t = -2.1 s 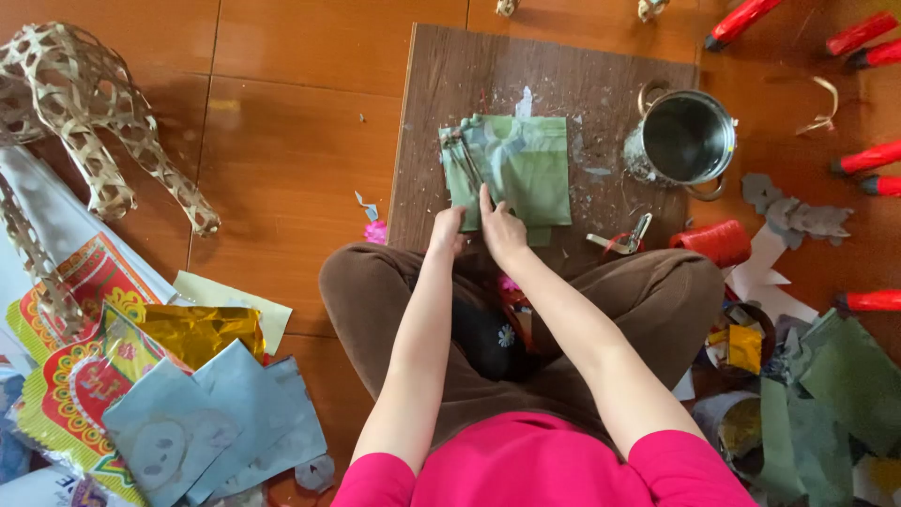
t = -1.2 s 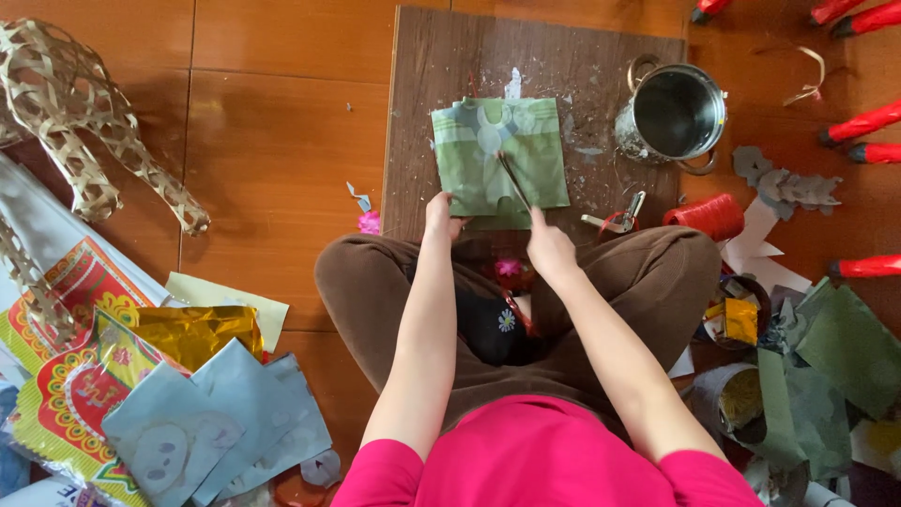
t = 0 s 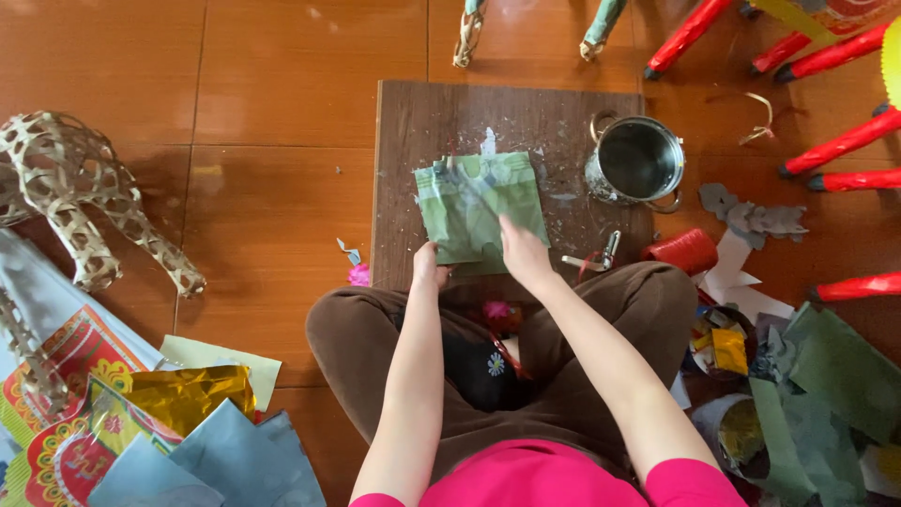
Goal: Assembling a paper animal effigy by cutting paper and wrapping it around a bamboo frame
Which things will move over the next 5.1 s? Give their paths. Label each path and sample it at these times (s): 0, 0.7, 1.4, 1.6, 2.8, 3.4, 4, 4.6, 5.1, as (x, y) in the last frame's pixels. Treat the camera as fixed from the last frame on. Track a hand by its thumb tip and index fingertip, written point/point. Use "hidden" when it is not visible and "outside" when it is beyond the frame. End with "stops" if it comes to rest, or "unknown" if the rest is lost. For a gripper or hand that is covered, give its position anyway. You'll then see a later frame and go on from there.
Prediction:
woven bamboo animal frame: (59, 169) (59, 169) (59, 169) (59, 169) (59, 169) (30, 174) (226, 216) (218, 154) (403, 205)
notched green paper sheet: (479, 207) (487, 206) (485, 216) (486, 215) (481, 192) (515, 195) (550, 206) (558, 241) (638, 212)
wooden glue brush: (483, 199) (570, 210) (597, 236) (587, 256) (667, 198) stops
left hand: (436, 239)/(432, 242) (440, 237)/(437, 240) (438, 245)/(437, 248) (441, 244)/(439, 246) (332, 236)/(329, 220) (125, 224)/(123, 227) (97, 382)/(122, 380) outside (432, 308)/(441, 283)
right hand: (502, 230)/(495, 213) (583, 235)/(578, 231) (628, 257)/(628, 259) (624, 266)/(626, 274) (535, 205)/(519, 215) (562, 187)/(544, 168) (587, 209)/(558, 190) (648, 238)/(588, 223) (616, 261)/(591, 226)

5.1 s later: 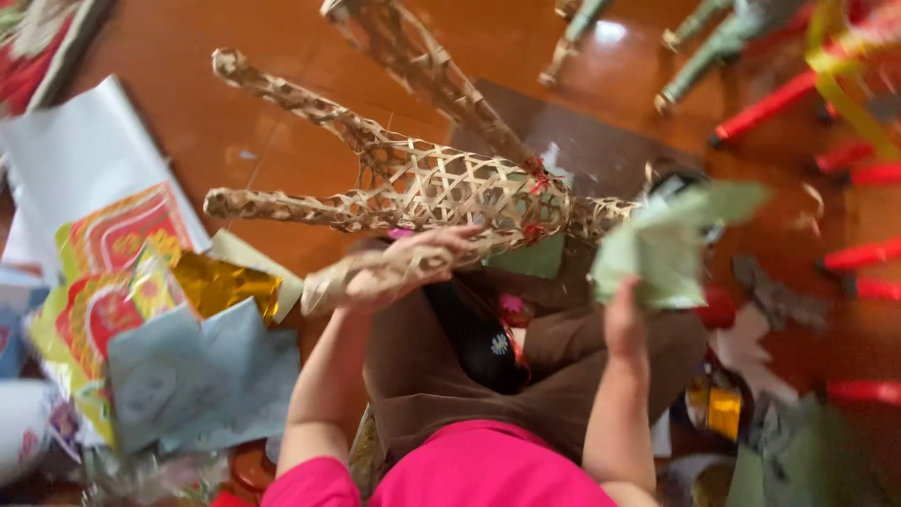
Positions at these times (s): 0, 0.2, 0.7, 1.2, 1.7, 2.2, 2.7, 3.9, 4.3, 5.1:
woven bamboo animal frame: (450, 190) (459, 199) (425, 208) (419, 199) (416, 198) (416, 196) (435, 204) (427, 213) (431, 198) (440, 198)
notched green paper sheet: (662, 242) (581, 214) (552, 205) (538, 205) (544, 201) (530, 202) (523, 215) (535, 221) (523, 206) (527, 178)
left hand: (452, 269)/(467, 250) (463, 287)/(468, 246) (498, 187)/(494, 171) (471, 181)/(470, 184) (485, 183)/(474, 193) (476, 172)/(462, 137) (524, 163)/(524, 160) (517, 211)/(521, 184) (517, 171)/(513, 186) (546, 252)/(523, 212)
right hand: (630, 279)/(615, 248) (526, 265)/(536, 247) (489, 270)/(499, 222) (581, 174)/(604, 169) (630, 164)/(631, 167) (528, 227)/(532, 179) (517, 236)/(536, 198) (517, 235)/(519, 177) (514, 217)/(532, 166) (571, 147)/(588, 126)

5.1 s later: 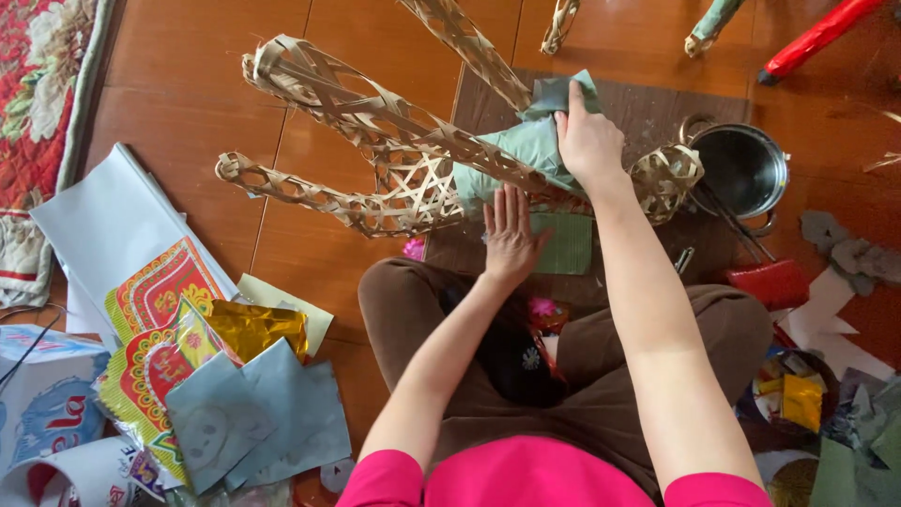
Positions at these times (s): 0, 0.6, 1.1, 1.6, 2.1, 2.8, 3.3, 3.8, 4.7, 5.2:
woven bamboo animal frame: (436, 183) (433, 190) (416, 200) (414, 212) (413, 214) (371, 189) (384, 202) (377, 195) (392, 175) (431, 194)
notched green paper sheet: (518, 155) (509, 163) (515, 209) (526, 218) (511, 226) (494, 196) (424, 189) (407, 175) (403, 82) (423, 93)
left hand: (551, 231)/(519, 191) (525, 223)/(529, 213) (527, 188)/(522, 137) (545, 198)/(536, 177) (546, 197)/(539, 173) (496, 145)/(491, 124) (385, 204)/(424, 145) (374, 200)/(406, 142) (314, 112)/(371, 72) (338, 99)/(380, 95)
right hand: (560, 113)/(578, 83) (552, 120)/(569, 91) (547, 182)/(567, 132) (579, 167)/(579, 169) (528, 228)/(536, 174) (578, 192)/(571, 168) (498, 287)/(517, 261) (495, 249)/(500, 245) (510, 262)/(506, 217) (474, 232)/(497, 235)

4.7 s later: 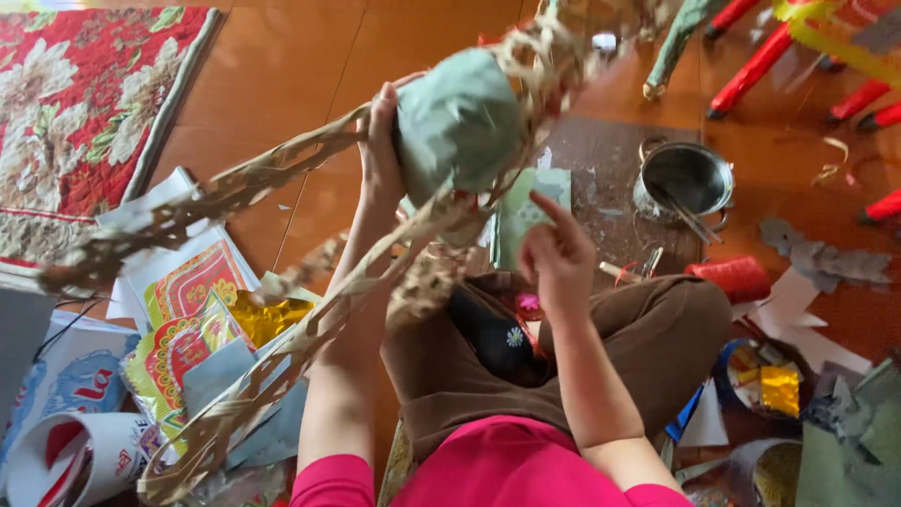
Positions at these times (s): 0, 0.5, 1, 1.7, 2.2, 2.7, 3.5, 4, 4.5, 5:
woven bamboo animal frame: (443, 197) (475, 218) (483, 221) (490, 235) (489, 235) (450, 119) (439, 132) (408, 126) stops
notched green paper sheet: (458, 127) (471, 133) (476, 149) (493, 156) (482, 153) (386, 69) (394, 129) (371, 125) stops
wooden glue brush: (687, 217) (687, 217) (687, 217) (687, 217) (687, 217) (687, 217) (687, 217) (748, 237) (705, 206) (674, 198)
left hand: (390, 97)/(429, 84) (406, 105)/(435, 111) (425, 117)/(453, 125) (430, 126)/(457, 144) (417, 115)/(452, 129) (340, 134)/(351, 102) (424, 233)/(428, 236) (543, 283)/(530, 272) (527, 278)/(523, 280) (529, 271)/(521, 271)
right hand: (526, 230)/(524, 196) (494, 195)/(515, 205) (515, 197)/(555, 145) (500, 216)/(511, 213) (527, 225)/(530, 194) (540, 301)/(521, 250) (508, 196)/(499, 197) (697, 247)/(719, 246) (716, 269)/(733, 249) (690, 263)/(686, 253)

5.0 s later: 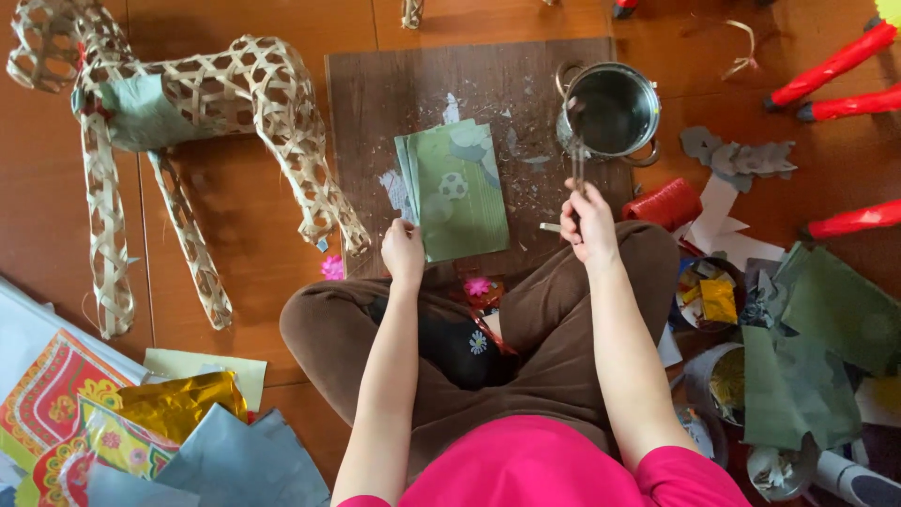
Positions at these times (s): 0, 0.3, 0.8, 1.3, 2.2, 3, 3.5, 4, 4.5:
woven bamboo animal frame: (204, 96) (204, 96) (204, 96) (204, 96) (204, 96) (204, 96) (204, 96) (204, 96) (205, 128)
green paper sheet with football print: (458, 190) (458, 190) (458, 190) (458, 190) (458, 190) (458, 190) (457, 166) (585, 66) (488, 230)
wooden glue brush: (577, 155) (576, 146) (515, 174) (434, 186) (447, 174) (606, 162) stops
left hand: (421, 230)/(412, 233) (428, 240)/(419, 245) (431, 231)/(427, 233) (432, 236)/(433, 236) (431, 231)/(427, 229) (446, 211)/(422, 206) (435, 215)/(436, 224) (441, 220)/(433, 222) (272, 200)/(309, 182)
right hand: (576, 190)/(570, 179) (582, 179)/(575, 168) (548, 228)/(538, 204) (468, 240)/(462, 209) (459, 224)/(461, 195) (574, 163)/(586, 133) (471, 206)/(465, 207) (663, 28)/(660, 17) (521, 279)/(520, 260)

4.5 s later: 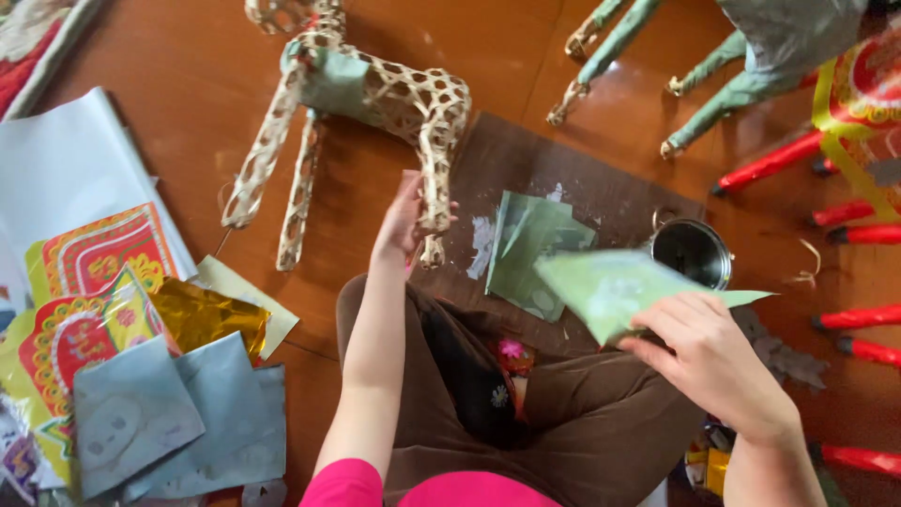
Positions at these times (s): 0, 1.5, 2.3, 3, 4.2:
woven bamboo animal frame: (387, 96) (415, 136) (415, 136) (412, 133) (423, 131)
green paper sheet with football print: (626, 292) (488, 245) (476, 209) (487, 188) (492, 204)
left hand: (407, 177)/(437, 176) (475, 190)/(472, 194) (455, 184)/(448, 165) (495, 204)/(465, 182) (490, 197)/(471, 184)
right hand: (625, 345)/(630, 329) (499, 148)/(513, 135) (460, 181)/(511, 159) (487, 193)/(488, 193) (493, 280)/(476, 285)

